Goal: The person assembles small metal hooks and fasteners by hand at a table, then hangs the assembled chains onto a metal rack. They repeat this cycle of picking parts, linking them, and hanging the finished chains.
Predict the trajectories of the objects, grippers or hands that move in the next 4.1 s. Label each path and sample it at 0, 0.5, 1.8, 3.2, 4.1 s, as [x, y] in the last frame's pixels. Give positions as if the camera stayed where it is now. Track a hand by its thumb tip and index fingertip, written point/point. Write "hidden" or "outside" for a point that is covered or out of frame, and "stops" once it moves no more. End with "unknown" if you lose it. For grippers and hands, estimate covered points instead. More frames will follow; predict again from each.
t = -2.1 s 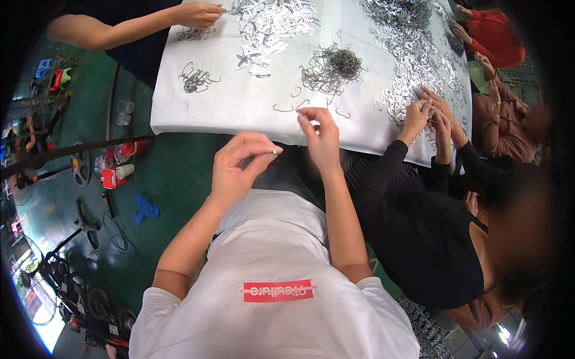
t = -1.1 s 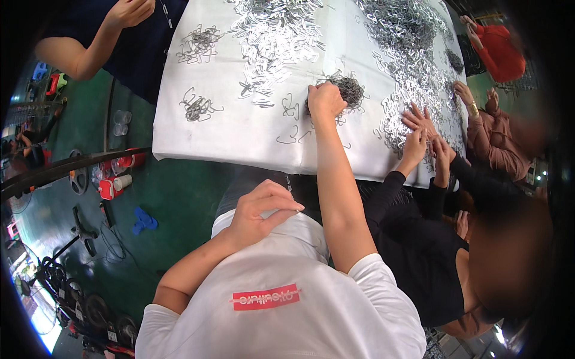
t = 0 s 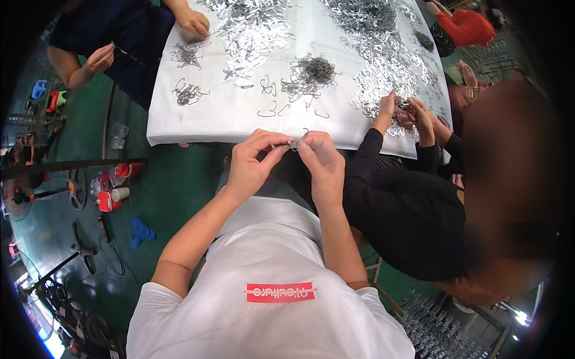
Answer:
long chain of metal hooks and clips: [292, 145] [299, 156] outside outside outside
dark wire hook: [301, 138] [319, 157] outside hidden hidden
left hand: [284, 149]/[289, 141] [290, 147]/[299, 129] [305, 257]/[312, 263] [323, 309]/[325, 311] [319, 308]/[322, 308]
right hand: [301, 146]/[302, 144] [312, 156]/[317, 156] outside unknown

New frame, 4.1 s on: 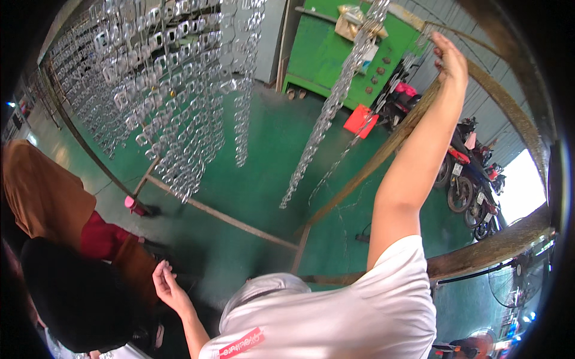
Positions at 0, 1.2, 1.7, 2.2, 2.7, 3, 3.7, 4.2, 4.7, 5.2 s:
long chain of metal hooks and clips: [370, 118] [356, 139] [355, 143] [359, 131] [359, 131] hidden hidden hidden hidden hidden
short chain of metal hooks and clips: hidden hidden hidden hidden [307, 210] [288, 228] outside outside outside outside
flat silver metal clip: hidden [181, 281] [178, 278] [177, 283] [175, 338] outside outside outside outside outside
left hand: [165, 269]/[165, 262] [180, 289]/[179, 283] [180, 288]/[179, 282] [182, 293]/[182, 287] [181, 302]/[181, 296] [190, 319]/[188, 314] outside outside outside outside
right hand: [431, 31]/[431, 31] [308, 198]/[311, 196] [309, 198]/[312, 197] [314, 198]/[318, 198] [308, 203]/[312, 202] [289, 221]/[289, 219] [174, 358]/[169, 358] outside outside outside

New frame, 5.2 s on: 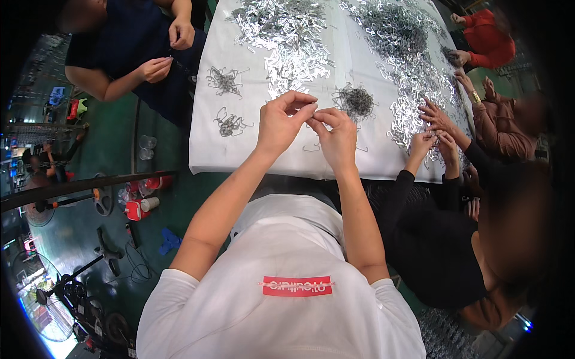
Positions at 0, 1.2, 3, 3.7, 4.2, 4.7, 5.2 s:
short chain of metal hooks and clips: [314, 117] [277, 190] [292, 207] [288, 204] [287, 191] [292, 194] [290, 205]
dark wire hook: hidden [303, 170] [294, 206] [290, 201] hidden hidden hidden
flat silver metal clip: hidden hidden [270, 114] [291, 197] [290, 197] [293, 199] [289, 205]
left hand: [313, 106]/[312, 101] [273, 193]/[273, 179] [274, 121]/[272, 116] [287, 199]/[289, 194] [288, 200]/[289, 195] [290, 203]/[292, 196] [287, 208]/[288, 202]
right hand: [308, 120]/[311, 118] [306, 170]/[304, 168] [299, 211]/[295, 210] [290, 205]/[293, 201] [323, 150]/[324, 148] [325, 125]/[327, 127] [325, 132]/[326, 125]

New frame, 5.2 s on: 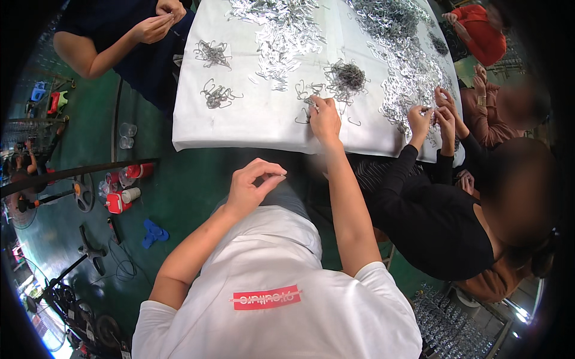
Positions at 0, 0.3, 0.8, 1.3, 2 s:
dark wire hook: hidden hidden [327, 79] [305, 151] [298, 176]
left hand: [281, 179]/[284, 172] [280, 182]/[281, 175] [281, 179]/[283, 171] [280, 178]/[283, 171] [282, 169]/[286, 156]
right hand: [316, 107]/[316, 100] [329, 91]/[330, 90] [326, 85]/[328, 85] [302, 155]/[301, 153] [295, 179]/[301, 178]

